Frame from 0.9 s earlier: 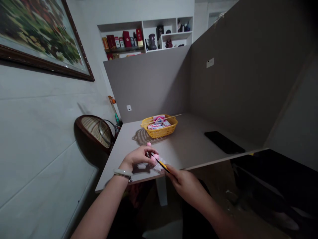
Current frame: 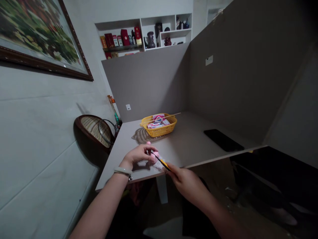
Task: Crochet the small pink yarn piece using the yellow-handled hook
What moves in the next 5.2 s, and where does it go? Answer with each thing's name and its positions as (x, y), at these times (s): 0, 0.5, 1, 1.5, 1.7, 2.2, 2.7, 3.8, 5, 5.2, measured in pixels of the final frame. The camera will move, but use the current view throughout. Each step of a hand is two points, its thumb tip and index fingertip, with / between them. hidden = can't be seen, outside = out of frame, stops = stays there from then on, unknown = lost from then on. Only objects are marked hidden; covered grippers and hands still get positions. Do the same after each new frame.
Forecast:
yellow-handled crochet hook: (163, 163) (163, 164) (162, 164) (164, 165) (168, 167) (168, 167) (168, 166) (163, 166) stops

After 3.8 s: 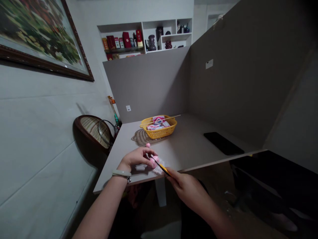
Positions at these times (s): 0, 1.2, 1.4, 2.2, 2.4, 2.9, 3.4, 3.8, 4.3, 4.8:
yellow-handled crochet hook: (162, 168) (164, 169) (163, 169) (161, 166) (168, 174) stops
right hand: (170, 178)/(163, 171) (171, 179)/(163, 172) (172, 181)/(163, 171) (169, 177)/(162, 170) (174, 183)/(165, 174) (175, 184)/(166, 174) (175, 184)/(166, 174) (174, 182)/(166, 174) stops

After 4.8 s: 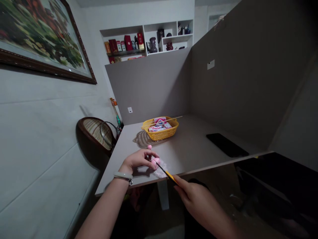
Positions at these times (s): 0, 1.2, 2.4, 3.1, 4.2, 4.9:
yellow-handled crochet hook: (169, 176) (166, 172) (163, 169) (168, 175) (168, 174) (164, 170)
right hand: (176, 185)/(166, 176) (173, 182)/(165, 175) (171, 180)/(164, 173) (174, 184)/(165, 176) (173, 183)/(165, 176) (172, 181)/(164, 173)

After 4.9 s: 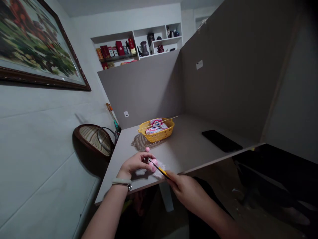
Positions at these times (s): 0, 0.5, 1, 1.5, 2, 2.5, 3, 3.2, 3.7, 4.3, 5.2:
yellow-handled crochet hook: (162, 171) (163, 174) (166, 175) (166, 175) (168, 177) (169, 177) (168, 176) (160, 169) (160, 169) (165, 174) (166, 175)
right hand: (170, 181)/(162, 175) (171, 183)/(163, 177) (173, 185)/(164, 178) (172, 185)/(165, 178) (174, 185)/(165, 178) (174, 186)/(166, 179) (174, 185)/(165, 178) (168, 179)/(160, 174) (168, 179)/(161, 172) (171, 183)/(163, 176) (172, 184)/(164, 177)

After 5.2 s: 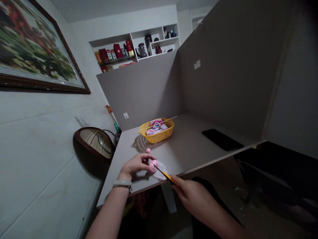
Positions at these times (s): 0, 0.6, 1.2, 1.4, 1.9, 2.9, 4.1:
yellow-handled crochet hook: (166, 176) (169, 178) (162, 172) (165, 174) (169, 176) (169, 177) (162, 170)

